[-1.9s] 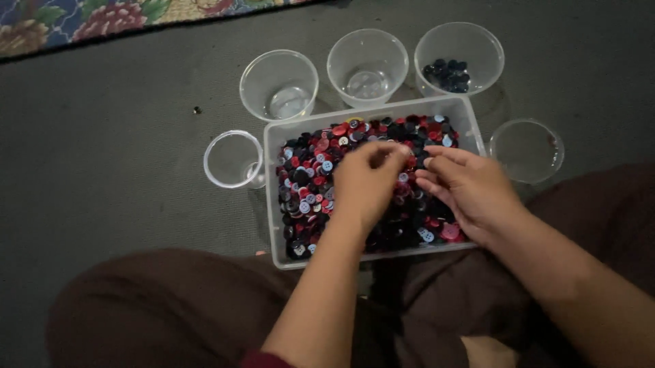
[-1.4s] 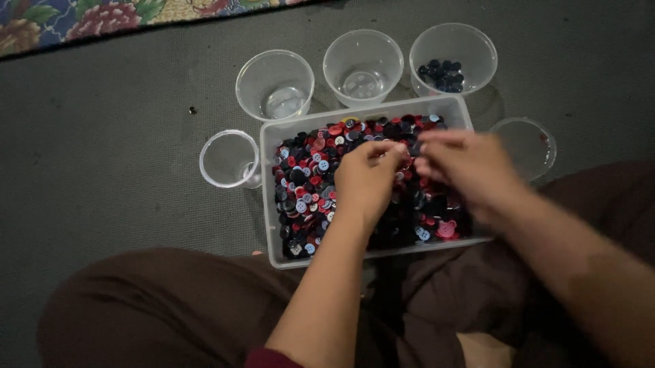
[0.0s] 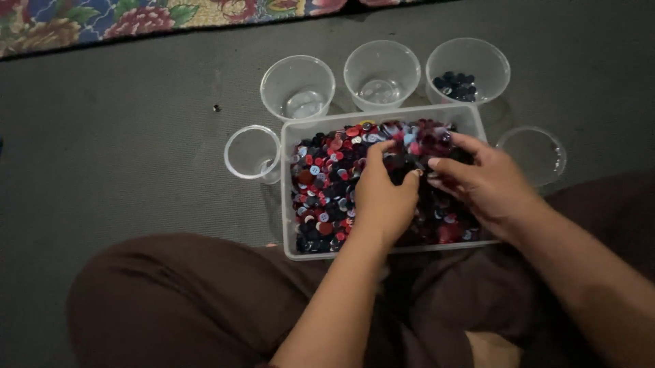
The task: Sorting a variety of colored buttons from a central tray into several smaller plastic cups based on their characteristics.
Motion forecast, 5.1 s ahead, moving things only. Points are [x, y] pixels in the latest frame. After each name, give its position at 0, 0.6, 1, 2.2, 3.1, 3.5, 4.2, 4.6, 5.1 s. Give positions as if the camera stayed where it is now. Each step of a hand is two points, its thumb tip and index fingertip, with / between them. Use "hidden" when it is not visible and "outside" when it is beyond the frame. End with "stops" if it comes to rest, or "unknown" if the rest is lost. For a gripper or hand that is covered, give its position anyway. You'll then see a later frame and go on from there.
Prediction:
left hand: [413, 171]/[392, 146] [405, 186]/[399, 176] [389, 188]/[385, 179] [420, 164]/[413, 163] [435, 127]/[426, 125] [423, 123]/[416, 120] [421, 158]/[415, 150] stops
right hand: [429, 166]/[439, 139] [437, 190]/[436, 168] [449, 187]/[445, 176] [473, 96]/[476, 79] [442, 163]/[439, 156] [442, 145]/[443, 141] [455, 95]/[457, 92] [446, 106]/[449, 105] [431, 75]/[437, 75]

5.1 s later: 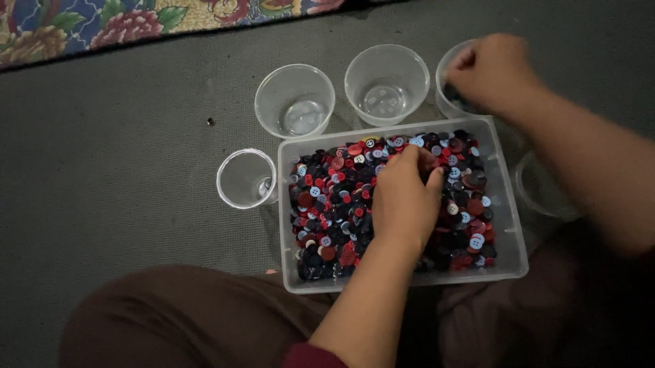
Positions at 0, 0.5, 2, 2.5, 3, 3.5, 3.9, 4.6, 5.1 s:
left hand: [436, 177]/[429, 167] [425, 193]/[416, 184] [395, 211]/[390, 197] [421, 197]/[420, 187] [427, 192]/[421, 188] [444, 137]/[444, 139] [445, 152]/[441, 145] [406, 203]/[406, 201] [392, 200]/[399, 193]
right hand: [450, 77]/[458, 76] [416, 127]/[417, 122] [467, 192]/[464, 188] [458, 199]/[455, 196] [490, 113]/[484, 112] [460, 187]/[454, 179] [462, 195]/[460, 187] [439, 232]/[441, 224] [429, 205]/[424, 190]

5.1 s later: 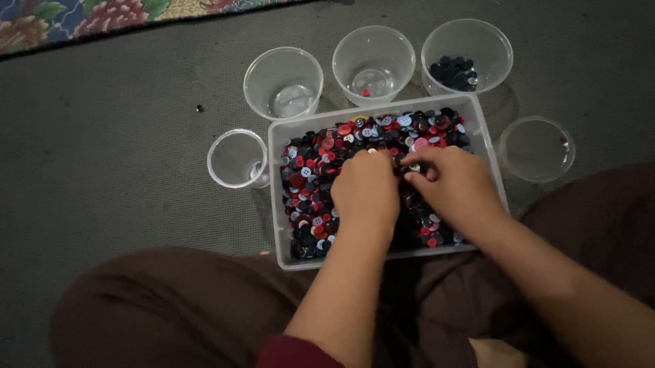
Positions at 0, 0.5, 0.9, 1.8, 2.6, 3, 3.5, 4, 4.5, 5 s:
left hand: [379, 178]/[385, 171] [385, 170]/[391, 170] [406, 175]/[404, 167] [442, 128]/[432, 126] [383, 180]/[387, 176] [376, 184]/[372, 182] [383, 184]/[382, 181] [412, 179]/[409, 177] [410, 188]/[400, 195] [429, 141]/[415, 154]
right hand: [414, 183]/[409, 169] [433, 171]/[435, 162] [441, 152]/[439, 147] [442, 176]/[444, 165] [424, 202]/[425, 195] [423, 192]/[419, 183] [420, 197]/[417, 188] [434, 182]/[435, 174] [473, 87]/[484, 82] [431, 191]/[434, 183]

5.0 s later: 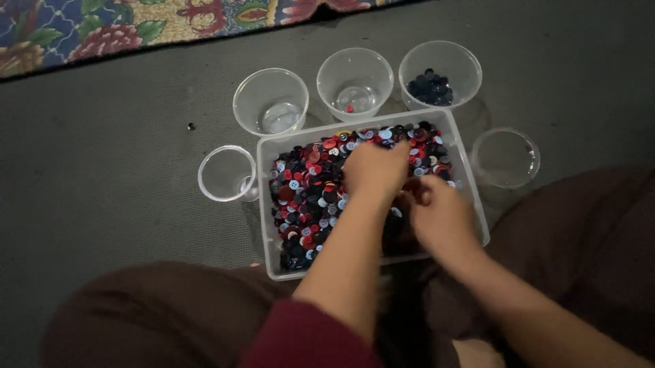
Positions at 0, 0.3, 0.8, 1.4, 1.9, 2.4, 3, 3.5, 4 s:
left hand: [401, 150]/[390, 163] [438, 91]/[414, 112] [362, 179]/[350, 151] [361, 203]/[354, 189] [323, 201]/[327, 193] [325, 197]/[325, 190] [325, 196]/[324, 192] [321, 199]/[317, 198] [349, 197]/[348, 194]
right hand: [407, 197]/[409, 189] [402, 193]/[409, 190] [400, 187]/[405, 167] [391, 216]/[386, 201] [423, 195]/[418, 179] [383, 207]/[375, 193] [396, 210]/[390, 199] [392, 216]/[391, 203] [394, 219]/[393, 209]

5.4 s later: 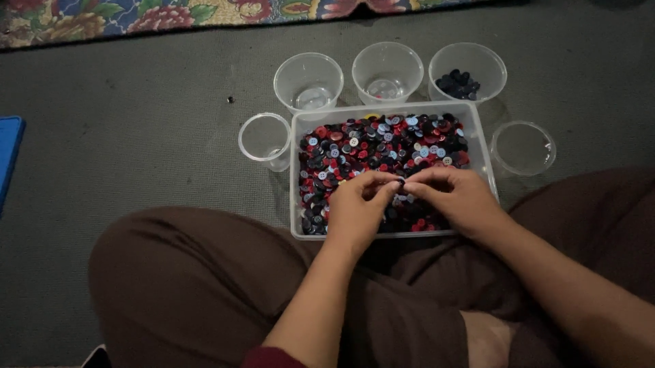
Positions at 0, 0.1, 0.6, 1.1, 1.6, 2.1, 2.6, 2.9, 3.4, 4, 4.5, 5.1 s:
dark blue button: [400, 183] [403, 182] [426, 173] hidden hidden hidden hidden hidden hidden hidden hidden hidden
dark blue button: hidden hidden hidden hidden [402, 144] [429, 122] hidden hidden hidden hidden hidden hidden
dark blue button: hidden hidden hidden hidden hidden hidden hidden [385, 156] [401, 159] [414, 159] [424, 154] [413, 149]
left hand: [397, 189]/[398, 182] [397, 187]/[397, 181] [375, 162]/[373, 155] [373, 159]/[370, 158] [398, 148]/[394, 143] [388, 159]/[384, 151] [375, 168]/[371, 165] [386, 163]/[384, 162] [389, 168]/[390, 165] [400, 167]/[397, 155] [386, 162]/[386, 158] [384, 150]/[394, 147]
right hand: [410, 190]/[407, 185] [415, 188]/[411, 184] [430, 175]/[427, 174] [474, 92]/[469, 95] [406, 155]/[403, 152] [435, 125]/[433, 128] [441, 126]/[437, 121] [404, 166]/[403, 156] [406, 164]/[406, 160] [421, 166]/[419, 162] [428, 162]/[422, 168] [417, 153]/[416, 145]

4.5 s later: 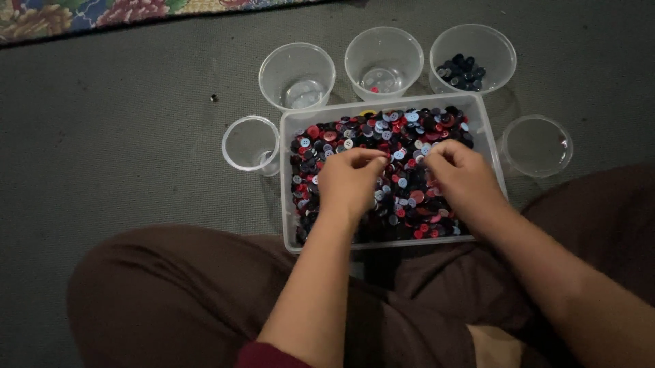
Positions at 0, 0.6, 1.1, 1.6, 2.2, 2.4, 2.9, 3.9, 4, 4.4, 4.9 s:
dark blue button: [425, 155] [412, 150] hidden hidden hidden hidden hidden hidden hidden hidden hidden
left hand: [382, 166]/[383, 160] [379, 154]/[391, 149] [370, 167]/[371, 160] [372, 169]/[370, 165] [379, 169]/[378, 165] [369, 167]/[369, 166] [390, 161]/[389, 160] [407, 174]/[408, 168] [406, 168]/[404, 162] [402, 160]/[401, 153] [408, 175]/[399, 164]
right hand: [429, 164]/[423, 169] [416, 155]/[415, 145] [484, 86]/[492, 66] [416, 184]/[411, 170] [426, 167]/[426, 157] [437, 148]/[434, 142] [426, 134]/[422, 133] [435, 131]/[433, 120] [419, 155]/[417, 144] [417, 163]/[416, 151] [421, 165]/[420, 163]

